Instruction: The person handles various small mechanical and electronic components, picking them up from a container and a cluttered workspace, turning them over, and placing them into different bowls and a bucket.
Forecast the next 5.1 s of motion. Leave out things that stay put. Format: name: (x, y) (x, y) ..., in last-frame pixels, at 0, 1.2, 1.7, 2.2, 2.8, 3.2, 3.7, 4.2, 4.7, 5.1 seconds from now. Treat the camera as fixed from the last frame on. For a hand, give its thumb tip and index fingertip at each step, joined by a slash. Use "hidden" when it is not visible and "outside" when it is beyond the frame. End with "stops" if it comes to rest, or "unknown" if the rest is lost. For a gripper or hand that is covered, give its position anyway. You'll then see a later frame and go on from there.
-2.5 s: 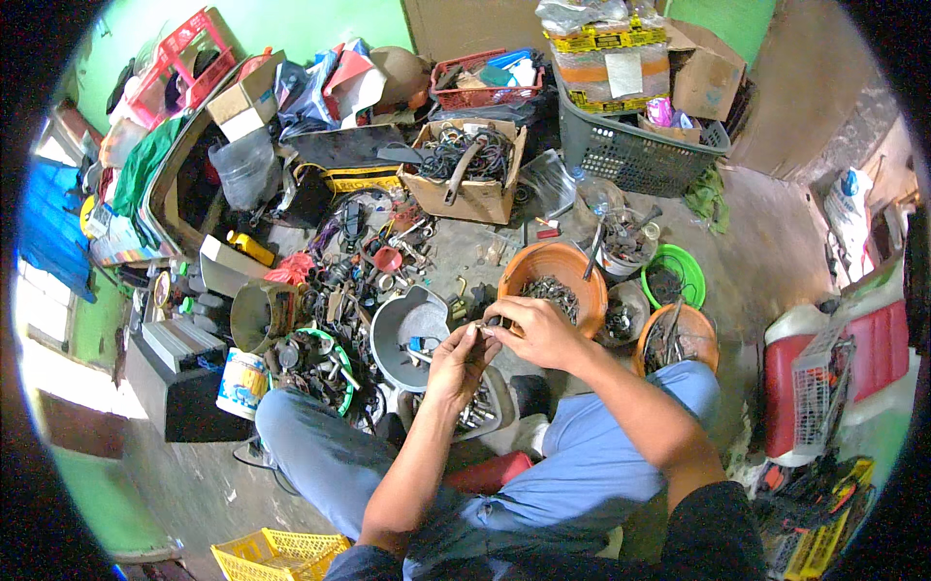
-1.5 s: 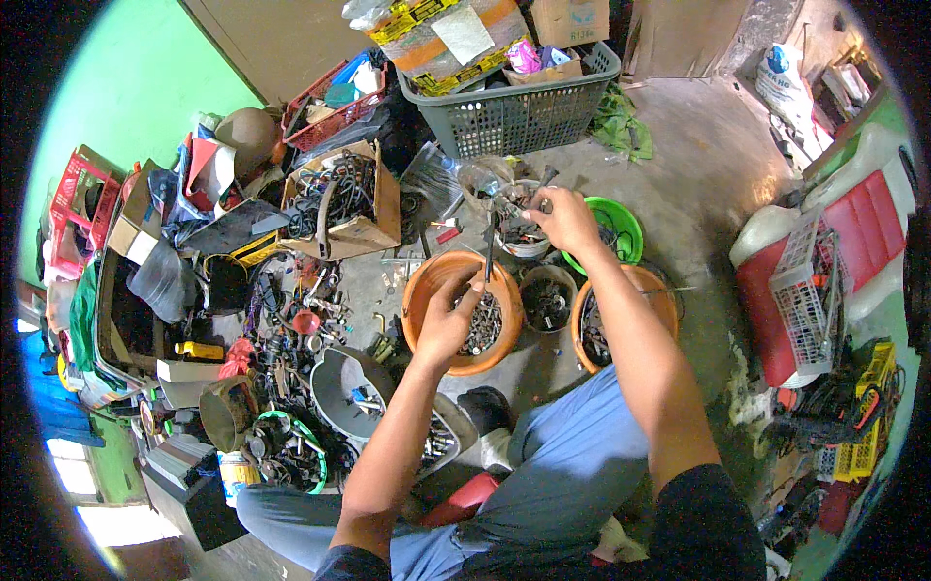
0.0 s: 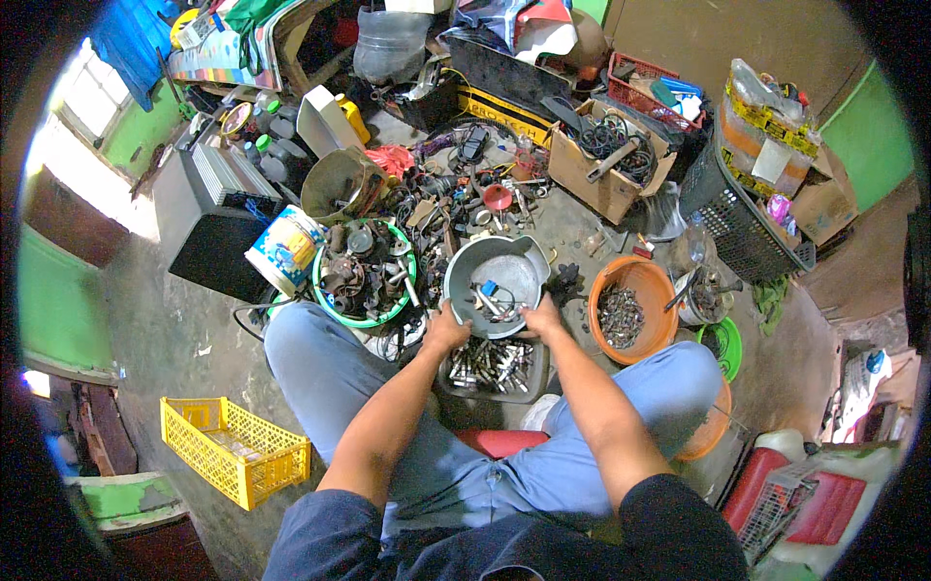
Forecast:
gray plastic basin with spout: (495, 286) (499, 307) (508, 281) (511, 296) (508, 316) (529, 294) (502, 320) (488, 341) stops
rectangular tub of spark plugs: (492, 366) (492, 366) (492, 366) (492, 366) (492, 366) (485, 389) (493, 401) (495, 411) stops
left hand: (470, 325)/(446, 300) (462, 310)/(452, 305) (461, 292)/(449, 273) (468, 306)/(456, 285) (466, 332)/(445, 310) (455, 326)/(444, 324) (456, 358)/(446, 364) (409, 339)/(429, 353) (420, 292)/(390, 300) (448, 288)/(426, 279)
right hand: (521, 308)/(542, 290) (531, 332)/(531, 325) (546, 303)/(545, 295) (543, 325)/(545, 319) (542, 349)/(541, 346) (559, 333)/(555, 335) (547, 341)/(542, 343) (529, 353)/(530, 353) (558, 292)/(579, 294) (541, 284)/(564, 284)

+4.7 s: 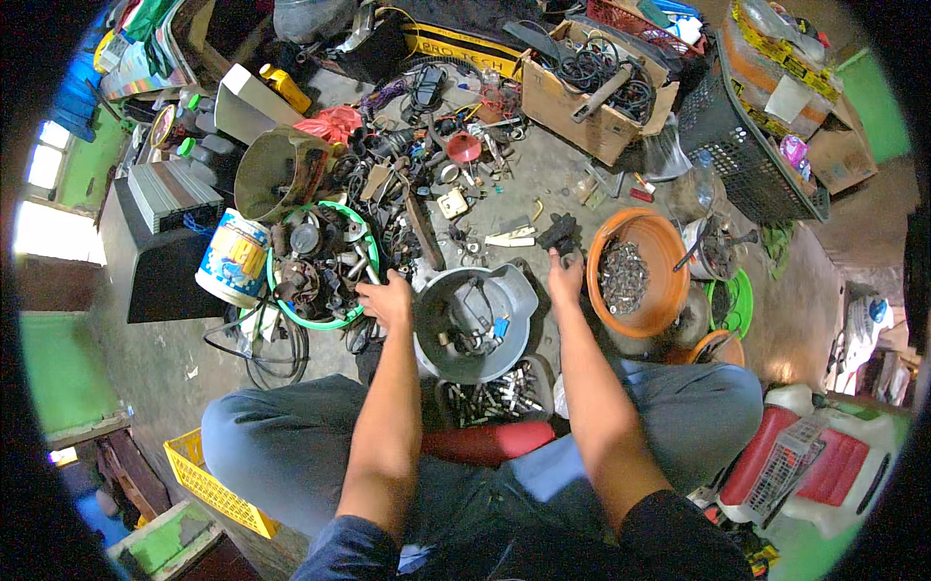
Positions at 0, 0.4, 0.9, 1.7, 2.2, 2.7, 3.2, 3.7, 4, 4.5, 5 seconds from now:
black plastic component: (559, 232) (542, 227) (515, 176) (301, 298) (253, 241) (218, 186) (260, 196) hidden hidden hidden hidden
left hand: (392, 272)/(360, 286) (423, 265)/(396, 259) (430, 242)/(410, 233) (329, 293)/(310, 244) (286, 247)/(265, 218) (247, 196)/(229, 180) (293, 208)/(271, 183) (357, 206)/(343, 162) (437, 290)/(432, 245) (416, 297)/(402, 261) (412, 288)/(394, 256)
right hand: (552, 250)/(576, 249) (532, 240)/(557, 237) (515, 188)/(527, 183) (362, 282)/(375, 242) (330, 218)/(324, 200) (260, 168)/(250, 154) (293, 189)/(280, 178) (489, 177)/(473, 151) (520, 233)/(511, 215) (482, 246)/(479, 232) (421, 265)/(417, 255)

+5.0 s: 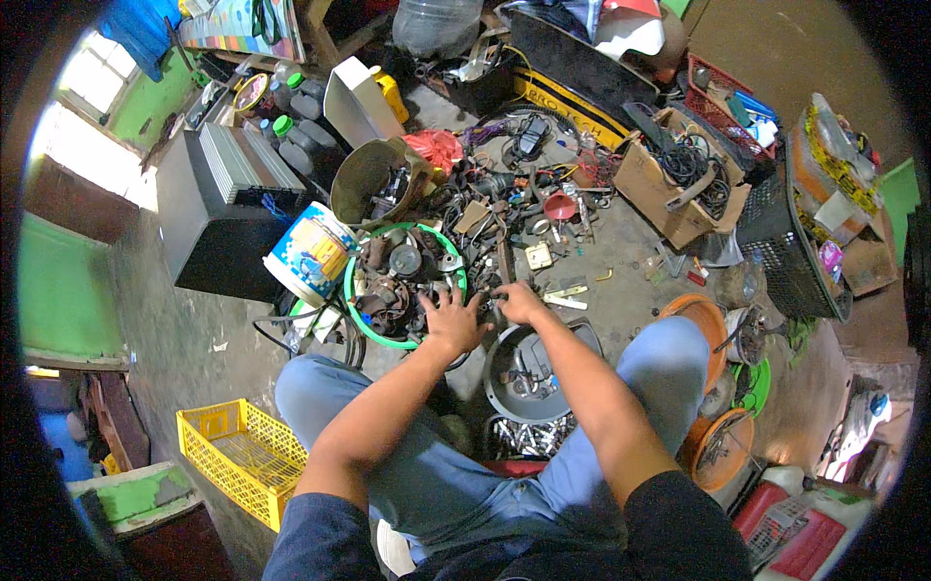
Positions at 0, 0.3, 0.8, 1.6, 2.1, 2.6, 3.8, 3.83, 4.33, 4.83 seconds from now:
long rusty metal bar: (505, 260) (509, 265) (558, 201) (573, 301) (568, 310) (549, 287) (459, 236) (453, 229) (393, 192) (379, 188)
left hand: (491, 326)/(477, 293) (491, 315)/(474, 287) (538, 233)/(511, 198) (552, 280)/(510, 233) (545, 288)/(509, 240) (524, 266)/(475, 232) (380, 262)/(361, 241) (381, 256)/(362, 234) (376, 241)/(362, 208) (400, 219)/(378, 189)
right hand: (495, 305)/(492, 294) (504, 301)/(501, 290) (579, 213)/(577, 204) (626, 266)/(587, 284) (602, 279)/(577, 300) (617, 265)/(586, 268) (462, 218)/(469, 219) (454, 215)/(460, 217) (396, 188)/(399, 190) (474, 175)/(472, 170)

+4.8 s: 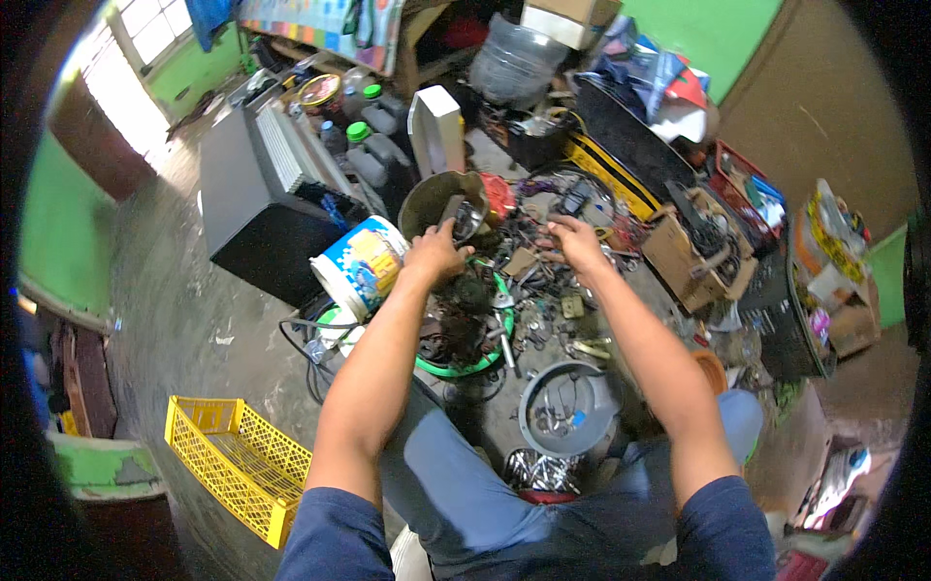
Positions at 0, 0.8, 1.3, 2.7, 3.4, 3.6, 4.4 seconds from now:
white spark plug: hidden hidden hidden hidden (595, 301) (595, 301) (578, 287)
left hand: (471, 251)/(451, 219) (611, 280)/(598, 222) (594, 281)/(590, 229) (567, 327)/(563, 308) (590, 308)/(587, 289) (590, 307)/(586, 294) (573, 291)/(571, 281)
right hand: (550, 226)/(545, 220) (721, 333)/(715, 311) (731, 316)/(723, 302) (603, 329)/(604, 314) (599, 307)/(596, 294) (603, 306)/(600, 295) (594, 287)/(591, 280)

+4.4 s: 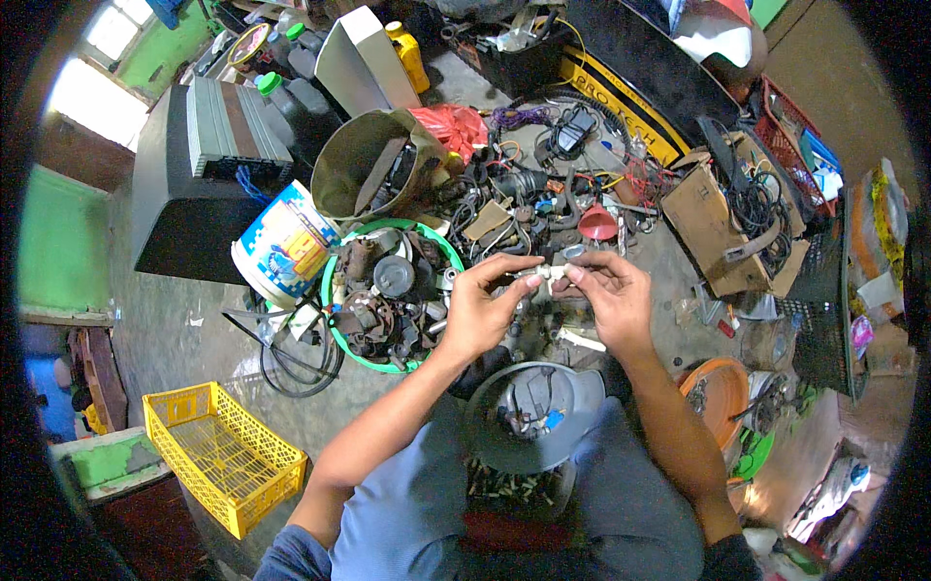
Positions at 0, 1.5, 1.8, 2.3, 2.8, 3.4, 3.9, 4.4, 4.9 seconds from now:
gray plastic basin with spout: (532, 415) (565, 336) (559, 333) (559, 333) (559, 333) (558, 328) (615, 297) (611, 290) (630, 288)
white spark plug: (547, 273) (576, 385) hidden hidden hidden hidden hidden hidden hidden
rectangular tub of spark plugs: (518, 487) (518, 487) (518, 487) (514, 480) (541, 438) stops
left hand: (537, 280)/(538, 263) (553, 338)/(551, 329) (527, 449)/(523, 433) (492, 460)/(497, 442) (513, 412)/(506, 397) (509, 366)/(499, 346) (554, 339)/(536, 285) (558, 319)/(554, 284) (562, 320)/(563, 276)
right hand: (571, 274)/(569, 262) (587, 388)/(590, 383) (555, 453)/(557, 443) (569, 463)/(567, 447) (589, 418)/(601, 413) (612, 338)/(631, 320) (644, 352)/(653, 338) (666, 340)/(678, 327) (671, 352)/(690, 325)

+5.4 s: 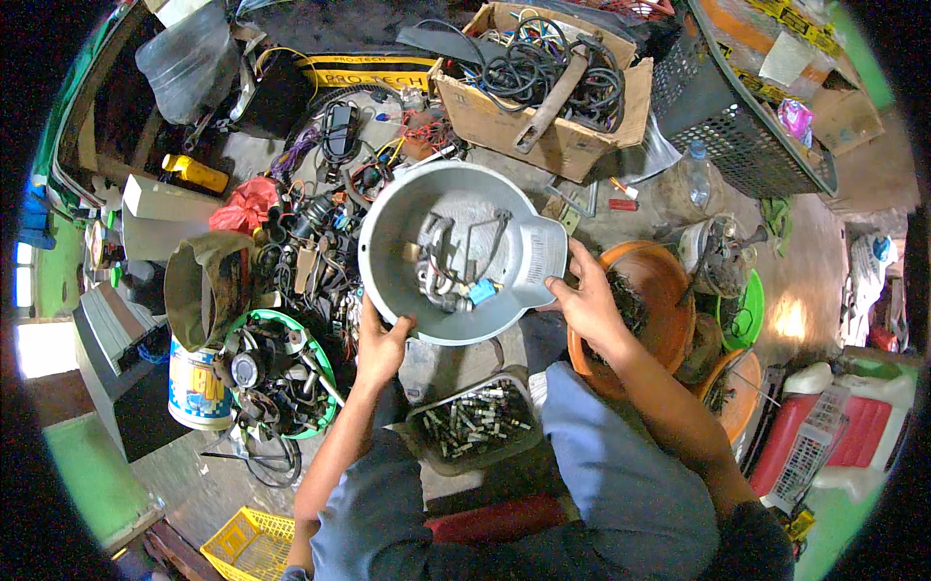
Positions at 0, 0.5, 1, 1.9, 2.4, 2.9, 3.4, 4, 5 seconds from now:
gray plastic basin with spout: (457, 253) (530, 226) (534, 235) stops
bunch of small parts with cream box: (387, 269) (387, 269) (387, 269) (387, 269) (383, 268) (400, 277) (386, 298) (353, 304) (348, 327)
left hand: (408, 316)/(386, 282) (502, 304)/(477, 270) (462, 333)/(451, 300) (391, 315)/(359, 297) (386, 284)/(372, 269) (391, 275)/(399, 261) (375, 284)/(396, 275) (353, 288)/(375, 271) (339, 302)/(365, 285)
right hand: (549, 281)/(558, 240) (597, 231)/(615, 196) (490, 300)/(479, 274) (460, 282)/(476, 253) (445, 269)/(455, 247) (427, 263)/(423, 252) (422, 271)/(403, 273) (403, 296)/(388, 279) (425, 278)/(420, 260)

